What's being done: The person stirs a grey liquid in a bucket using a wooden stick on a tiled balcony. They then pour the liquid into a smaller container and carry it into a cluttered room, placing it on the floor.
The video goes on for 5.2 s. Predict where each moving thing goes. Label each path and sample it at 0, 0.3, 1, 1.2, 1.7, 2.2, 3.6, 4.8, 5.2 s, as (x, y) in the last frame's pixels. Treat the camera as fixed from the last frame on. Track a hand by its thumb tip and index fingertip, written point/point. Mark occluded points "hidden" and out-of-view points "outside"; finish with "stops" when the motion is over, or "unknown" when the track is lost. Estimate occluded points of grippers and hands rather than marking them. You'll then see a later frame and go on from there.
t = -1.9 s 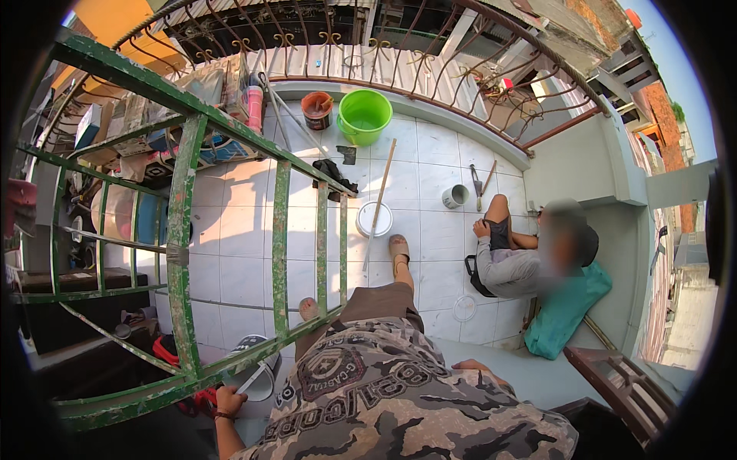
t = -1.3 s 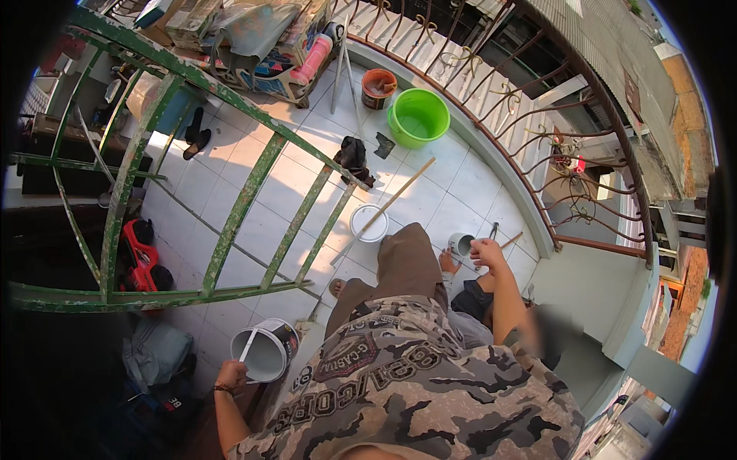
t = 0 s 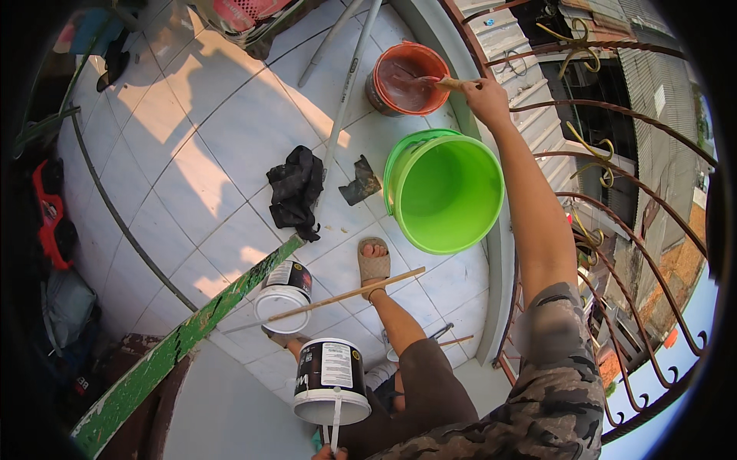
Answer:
black and white paint bucket: (330, 381) (320, 389) (259, 450) outside outside (98, 416) hidden hidden hidden
paint roller frame with wooden handle: (444, 83) (453, 73) (485, 261) (383, 405) outside hidden hidden hidden hidden
left hand: (342, 444)/(343, 447) (335, 443)/(332, 444) outside outside outside (92, 413)/(99, 417) unknown
right hand: (460, 80)/(471, 86) (482, 108)/(483, 83) (475, 278)/(474, 268) (397, 408)/(400, 407) outside unknown

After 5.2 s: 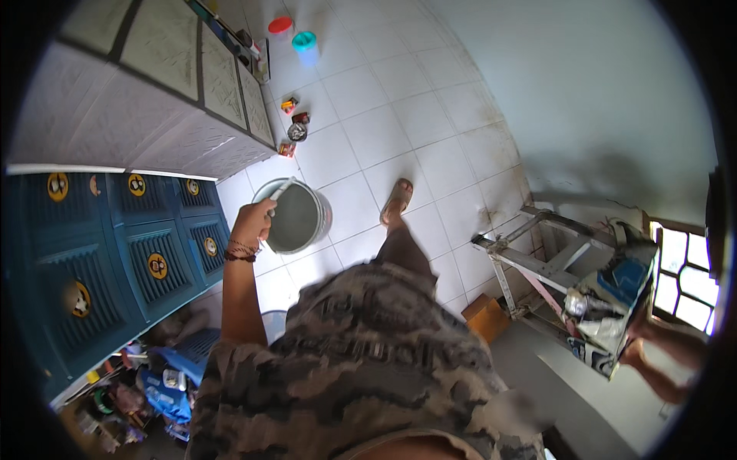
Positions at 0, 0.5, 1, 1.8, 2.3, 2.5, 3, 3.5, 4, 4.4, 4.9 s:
black and white paint bucket: (293, 215) (311, 47) outside outside outside hidden (56, 67) (48, 120) (44, 164) (40, 194) (41, 227)
paint roller frame with wooden handle: hidden outside outside outside outside hidden hidden (51, 89) (37, 133) (40, 151) (53, 164)
left hand: (273, 200)/(272, 215) (285, 32)/(283, 41) outside outside unknown
right hand: (454, 320)/(453, 323) (505, 6)/(507, 6) (466, 30)/(468, 32) outside outside unknown

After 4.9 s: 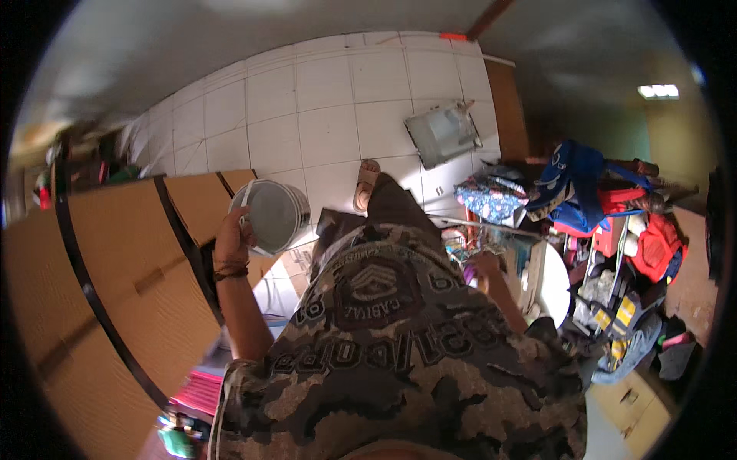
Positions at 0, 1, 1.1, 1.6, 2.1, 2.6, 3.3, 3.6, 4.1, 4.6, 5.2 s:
black and white paint bucket: (272, 216) (331, 1) (338, 3) (384, 10) (396, 8) (441, 27) (451, 52) (436, 57) (426, 69) (425, 68) (430, 78)
paint roller frame with wooden handle: (476, 253) (491, 149) (498, 144) (565, 41) (580, 78) (565, 25) (553, 25) (545, 33) (525, 32) (495, 38) (512, 45)
left hand: (242, 210)/(247, 216) outside outside/(319, 1) outside/(358, 1) (377, 4)/(376, 5) (440, 30)/(439, 28) (456, 53)/(458, 56) (442, 57)/(444, 60) (433, 66)/(435, 71) (420, 69)/(425, 71) (422, 72)/(423, 73)
right hand: (474, 250)/(478, 245) (483, 133)/(487, 139) (489, 128)/(494, 133) (557, 39)/(560, 43) (564, 63)/(563, 65) (566, 33)/(565, 31) (557, 32)/(553, 29) (547, 39)/(542, 34) (530, 40)/(525, 36) (496, 45)/(492, 40) (513, 52)/(507, 46)

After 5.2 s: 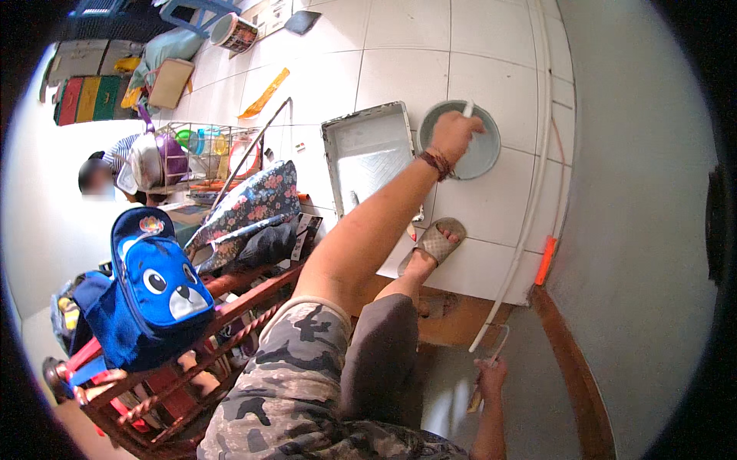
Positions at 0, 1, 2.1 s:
black and white paint bucket: (459, 140) (464, 106) outside
paint roller frame with wooden handle: (489, 365) (620, 287) outside
left hand: (474, 124)/(473, 130) (543, 143)/(512, 136) outside
right hand: (477, 360)/(493, 354) (602, 294)/(610, 286) outside

